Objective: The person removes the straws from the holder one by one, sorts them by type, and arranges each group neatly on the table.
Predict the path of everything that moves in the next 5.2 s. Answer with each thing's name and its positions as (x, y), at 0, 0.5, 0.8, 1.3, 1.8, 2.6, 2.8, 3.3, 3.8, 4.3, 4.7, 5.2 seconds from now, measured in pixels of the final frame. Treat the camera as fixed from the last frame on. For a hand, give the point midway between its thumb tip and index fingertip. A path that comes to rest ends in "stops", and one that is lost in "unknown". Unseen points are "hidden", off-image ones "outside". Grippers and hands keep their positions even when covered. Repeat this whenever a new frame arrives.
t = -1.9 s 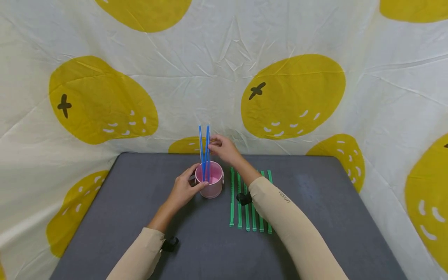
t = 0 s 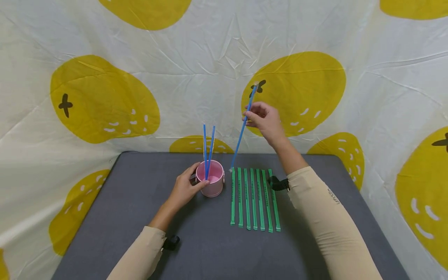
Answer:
blue wrapped straw: (244, 127) (263, 132) (272, 145) (283, 164) (285, 185) (283, 192) (283, 192) (283, 193) (282, 195) (282, 195) (276, 175) (276, 175)
right hand: (249, 111) (269, 116) (279, 126) (287, 145) (288, 165) (285, 176) (285, 177) (284, 178) (284, 178) (285, 177) (284, 167) (259, 157)

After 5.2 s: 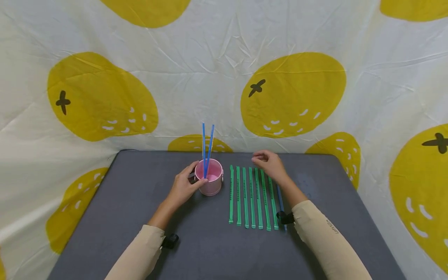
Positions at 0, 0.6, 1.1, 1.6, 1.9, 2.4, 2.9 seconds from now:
blue wrapped straw: (210, 152) (210, 152) (210, 153) (212, 151) (215, 147) (222, 140) (236, 125)
right hand: (257, 158) (226, 147) (214, 143) (216, 140) (219, 133) (226, 122) (241, 108)

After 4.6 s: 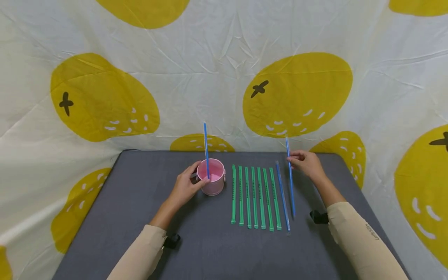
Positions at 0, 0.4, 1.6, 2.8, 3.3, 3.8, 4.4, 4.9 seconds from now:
blue wrapped straw: (290, 178) (291, 191) (291, 195) (290, 196) (288, 194) (279, 188) stops
right hand: (293, 157) (293, 172) (292, 178) (292, 177) (292, 177) (286, 161) (250, 149) (220, 145)

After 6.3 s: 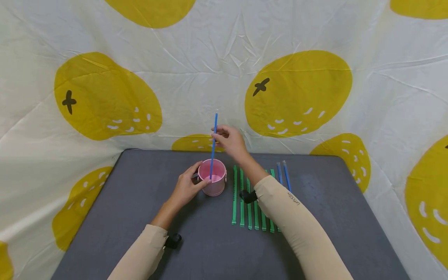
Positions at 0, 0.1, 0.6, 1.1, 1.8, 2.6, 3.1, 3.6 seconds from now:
blue wrapped straw: (214, 145) (216, 144) (231, 133) (254, 127) (290, 150) (305, 185) (302, 195) (301, 197)
right hand: (216, 132) (218, 130) (236, 116) (260, 111) (295, 132) (306, 163) (305, 177) (303, 180)

